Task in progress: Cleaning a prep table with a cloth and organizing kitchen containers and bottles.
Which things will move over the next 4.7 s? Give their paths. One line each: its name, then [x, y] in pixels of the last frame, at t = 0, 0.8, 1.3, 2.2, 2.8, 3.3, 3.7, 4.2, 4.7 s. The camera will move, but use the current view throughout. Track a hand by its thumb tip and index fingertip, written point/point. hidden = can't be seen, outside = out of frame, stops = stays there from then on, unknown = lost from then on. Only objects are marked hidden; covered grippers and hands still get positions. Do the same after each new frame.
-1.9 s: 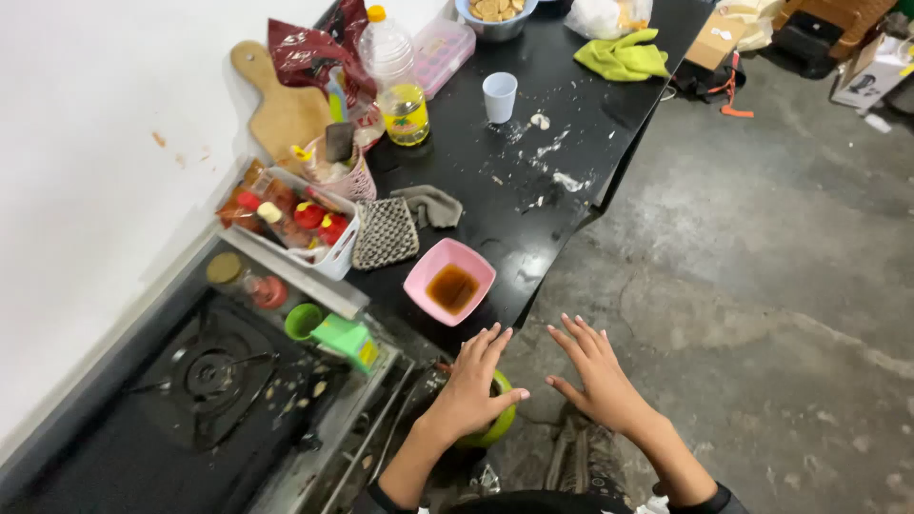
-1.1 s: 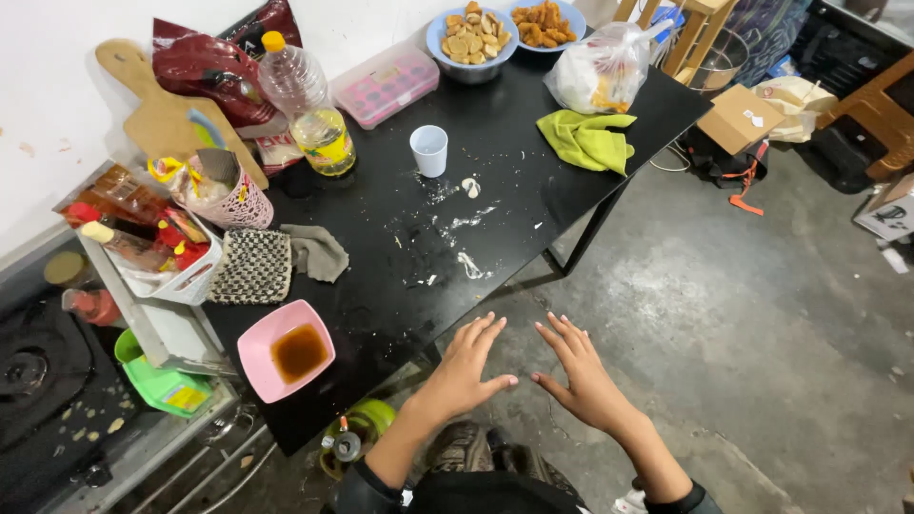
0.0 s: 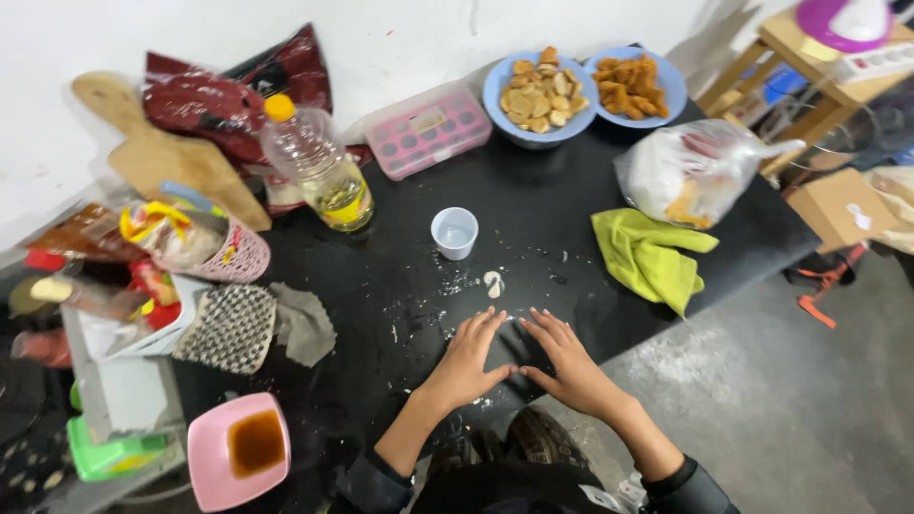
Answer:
pale blue plastic cup: [454, 233] [465, 246] [436, 269] [543, 224] [610, 187] [609, 189] [594, 200] [533, 246] [522, 259]
left hand: [511, 371]/[501, 311] [463, 357]/[424, 319] [438, 374]/[400, 348] [487, 304]/[462, 279] [551, 278]/[533, 250] [501, 317]/[476, 287] [465, 349]/[438, 319] [454, 355]/[430, 323] [455, 359]/[432, 328]
right hand: [524, 372]/[522, 320] [463, 277]/[474, 212] [436, 293]/[434, 241] [538, 245]/[550, 196] [596, 209]/[627, 162] [555, 252]/[570, 198] [577, 218]/[610, 180] [540, 266]/[537, 222] [533, 277]/[517, 238]

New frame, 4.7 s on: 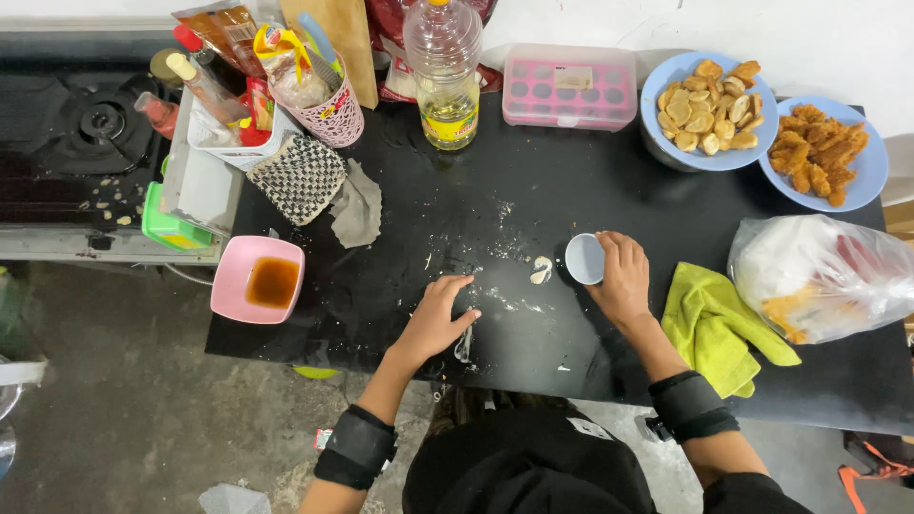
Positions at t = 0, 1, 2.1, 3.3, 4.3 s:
pale blue plastic cup: [591, 258] [580, 255] [509, 239] [481, 265] [670, 273]
left hand: [478, 316]/[471, 277] [469, 320]/[463, 282] [440, 325]/[429, 285] [419, 334]/[406, 288] [556, 335]/[554, 291]
right hand: [590, 279]/[598, 235] [577, 269]/[576, 232] [511, 254]/[498, 219] [480, 284]/[469, 243] [643, 282]/[700, 259]

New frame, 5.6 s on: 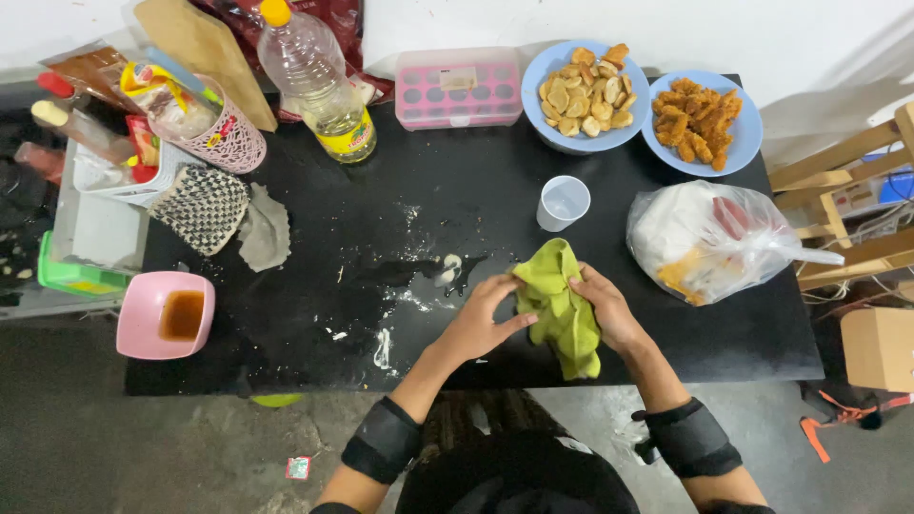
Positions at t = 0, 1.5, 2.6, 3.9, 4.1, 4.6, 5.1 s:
lime green cloth: [560, 304] [467, 239] [432, 305] [410, 296] [471, 267] [449, 275] [346, 342]
left hand: [532, 318]/[523, 282] [318, 318]/[311, 293] [330, 334]/[330, 317] [323, 379]/[287, 355] [324, 385]/[261, 353] [303, 419]/[238, 380] [295, 456]/[230, 412]
right hand: [572, 277]/[555, 270] [423, 247]/[441, 210] [398, 324]/[405, 293] [383, 315]/[384, 287] [437, 282]/[443, 256] [401, 299]/[412, 270] [309, 377]/[308, 343]

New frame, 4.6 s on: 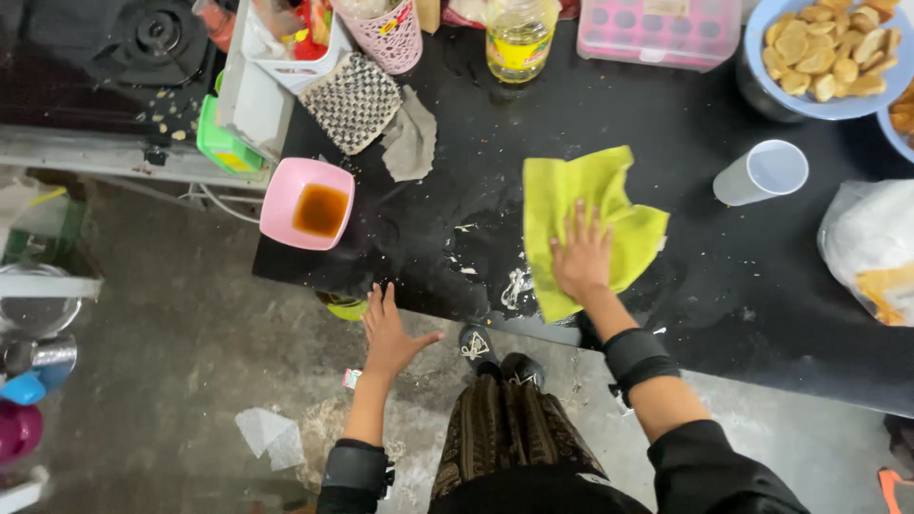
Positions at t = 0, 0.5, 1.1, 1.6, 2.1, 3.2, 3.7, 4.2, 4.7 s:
lime green cloth: [588, 226] [469, 276] [473, 319] [623, 287] [429, 268] [446, 256] [509, 265] [688, 323] [823, 346]
left hand: [443, 336]/[385, 285] [439, 369]/[382, 314] [415, 338]/[380, 288] [406, 322]/[380, 271] [389, 328]/[371, 270] [390, 329]/[379, 274] [387, 325]/[376, 274] [392, 320]/[380, 273] [479, 298]/[461, 258]
right hand: [555, 239]/[570, 212] [451, 298]/[454, 264] [488, 313]/[481, 288] [572, 302]/[591, 273] [404, 310]/[399, 280] [416, 295]/[416, 262] [489, 295]/[490, 264] [651, 334]/[676, 317] [775, 332]/[812, 334]

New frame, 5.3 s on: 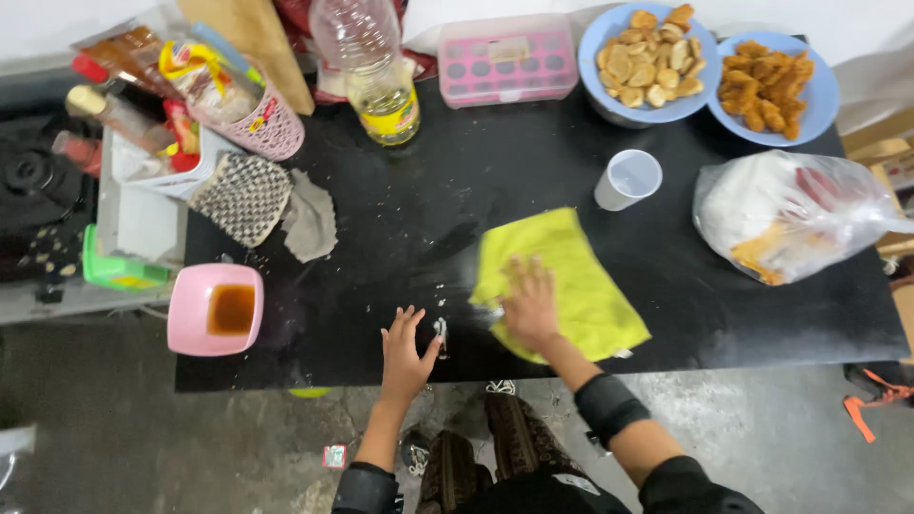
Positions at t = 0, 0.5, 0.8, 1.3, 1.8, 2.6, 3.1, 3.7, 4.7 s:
lime green cloth: [554, 286] [542, 258] [571, 247] [477, 250] [405, 352] [457, 339] [464, 299] [457, 323] [432, 324]
left hand: [439, 339]/[420, 312] [394, 351]/[375, 329] [389, 352]/[371, 332] [350, 396]/[332, 380] [331, 399]/[316, 380] [363, 374]/[334, 334] [365, 373]/[337, 335] [363, 371]/[335, 333] [360, 370]/[330, 332]
right hand: [501, 300]/[503, 269] [557, 258]/[563, 246] [535, 250]/[543, 222] [428, 267]/[421, 238] [382, 395]/[359, 379] [444, 363]/[434, 342] [451, 297]/[445, 290] [452, 324]/[442, 317] [421, 323]/[413, 314]

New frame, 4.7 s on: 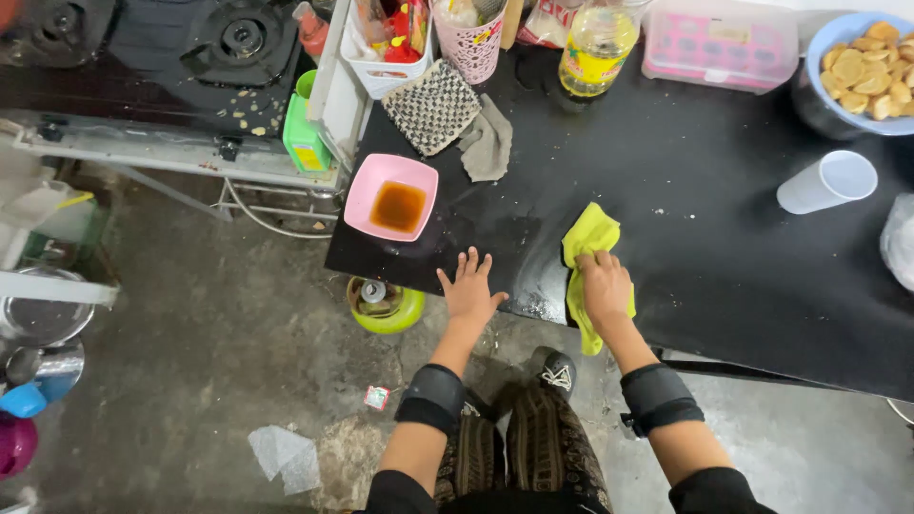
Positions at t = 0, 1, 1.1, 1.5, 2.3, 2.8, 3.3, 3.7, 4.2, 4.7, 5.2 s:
lime green cloth: [596, 273] [606, 314] [603, 315] [624, 259] [708, 310] [533, 282] [745, 313] [699, 229] [652, 271] [702, 174] [623, 228]
left hand: [504, 298]/[485, 255] [509, 300]/[491, 256] [509, 300]/[491, 257] [510, 298]/[492, 255] [510, 303]/[491, 260] [505, 305]/[490, 262] [510, 304]/[493, 261] [548, 248]/[528, 225] [595, 204]/[583, 189] [605, 212]/[595, 197] [599, 215]/[591, 201]
right hand: [585, 269]/[578, 259] [600, 320]/[591, 306] [601, 323]/[590, 308] [616, 256]/[610, 244] [698, 302]/[722, 279] [515, 281]/[519, 248] [727, 301]/[761, 287] [677, 219]/[695, 194] [638, 267]/[642, 238] [685, 159]/[713, 139] [616, 224]/[602, 201]

